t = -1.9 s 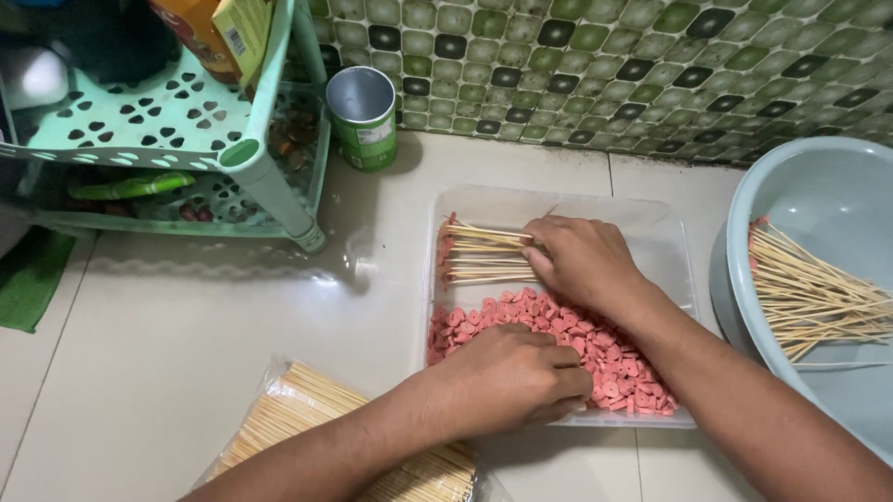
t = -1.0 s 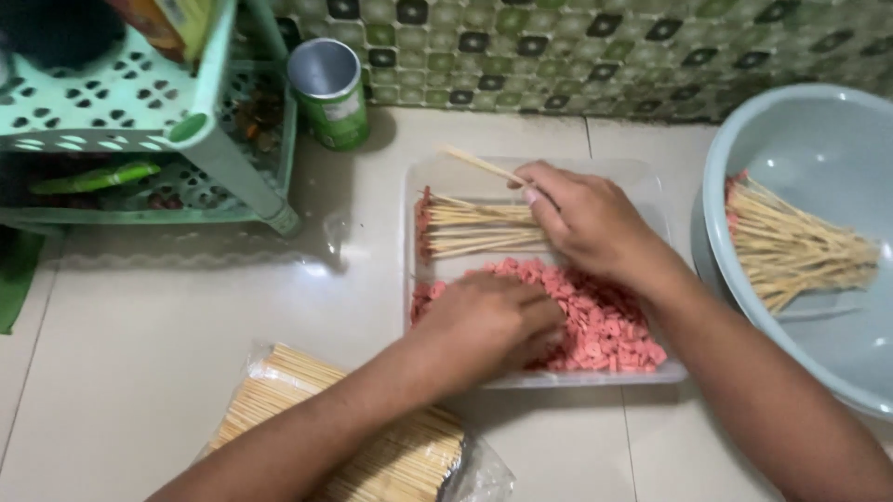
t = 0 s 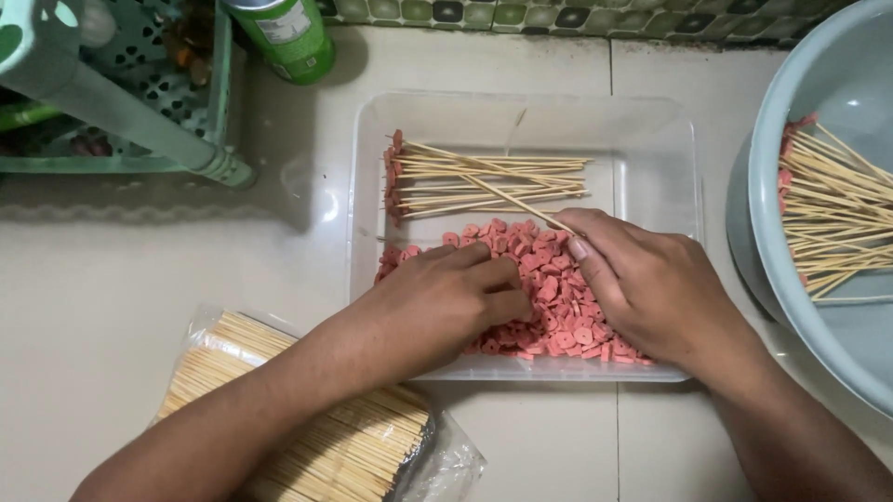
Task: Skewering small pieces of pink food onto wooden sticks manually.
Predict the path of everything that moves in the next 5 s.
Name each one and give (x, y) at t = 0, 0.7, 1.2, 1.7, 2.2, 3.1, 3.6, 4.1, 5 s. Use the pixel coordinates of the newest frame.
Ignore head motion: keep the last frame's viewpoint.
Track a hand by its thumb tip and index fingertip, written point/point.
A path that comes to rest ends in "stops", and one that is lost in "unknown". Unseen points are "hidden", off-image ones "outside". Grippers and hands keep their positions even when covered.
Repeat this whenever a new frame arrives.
wooden skewer: (522, 205) (540, 193) (534, 194) (529, 195) (565, 184) (570, 204) (569, 207) (571, 211) (472, 142)
pink food slice: hidden hidden hidden hidden (538, 271) (463, 157) (474, 169) (482, 176) (371, 139)
left hand: (484, 318)/(516, 311) (508, 329)/(548, 306) (519, 336)/(529, 315) (512, 335)/(530, 328) (527, 294)/(533, 264) (457, 184)/(471, 149) (462, 193)/(473, 156) (452, 189)/(456, 149) (531, 377)/(530, 360)
right hand: (582, 251)/(563, 211) (587, 241)/(570, 208) (586, 243)/(569, 205) (579, 243)/(560, 209) (603, 238)/(583, 201) (598, 251)/(601, 226) (594, 253)/(596, 228) (594, 254)/(597, 229) (521, 161)/(517, 154)

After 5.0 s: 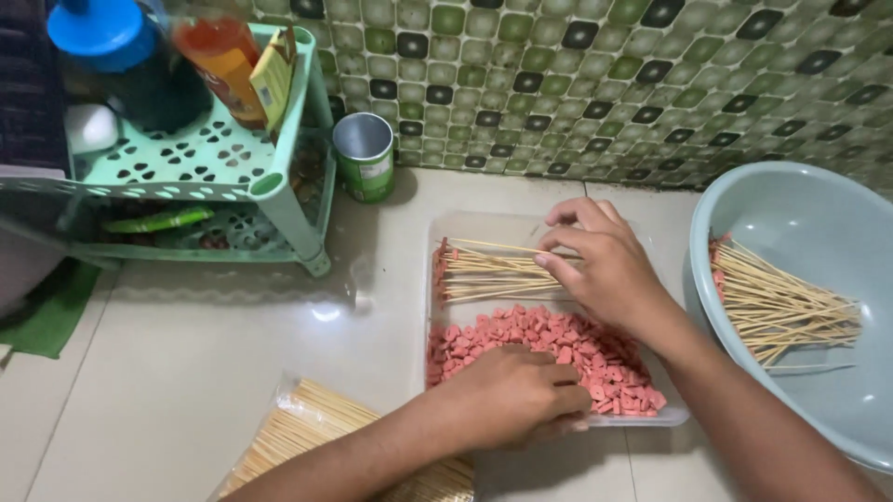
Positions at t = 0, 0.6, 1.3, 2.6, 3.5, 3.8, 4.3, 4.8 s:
wooden skewer: (513, 248) (491, 245) (491, 245) hidden hidden hidden hidden hidden
wooden skewer: hidden hidden hidden (601, 234) (600, 238) (591, 255) (568, 267) (569, 270)
pink food slice: hidden hidden hidden hidden (618, 330) (558, 245) (541, 232) (541, 236)
left hand: (570, 415)/(568, 401) (571, 420)/(568, 399) (573, 414)/(569, 396) (567, 356)/(578, 339) (609, 341)/(609, 328) (546, 248)/(544, 244) (526, 244)/(524, 237) (537, 254)/(531, 243)
right hand: (547, 261)/(544, 256) (514, 249)/(514, 246) (509, 251)/(511, 244) (631, 279)/(603, 276) (634, 283)/(605, 277) (622, 291)/(596, 280) (605, 306)/(592, 289) (605, 309)/(591, 292)

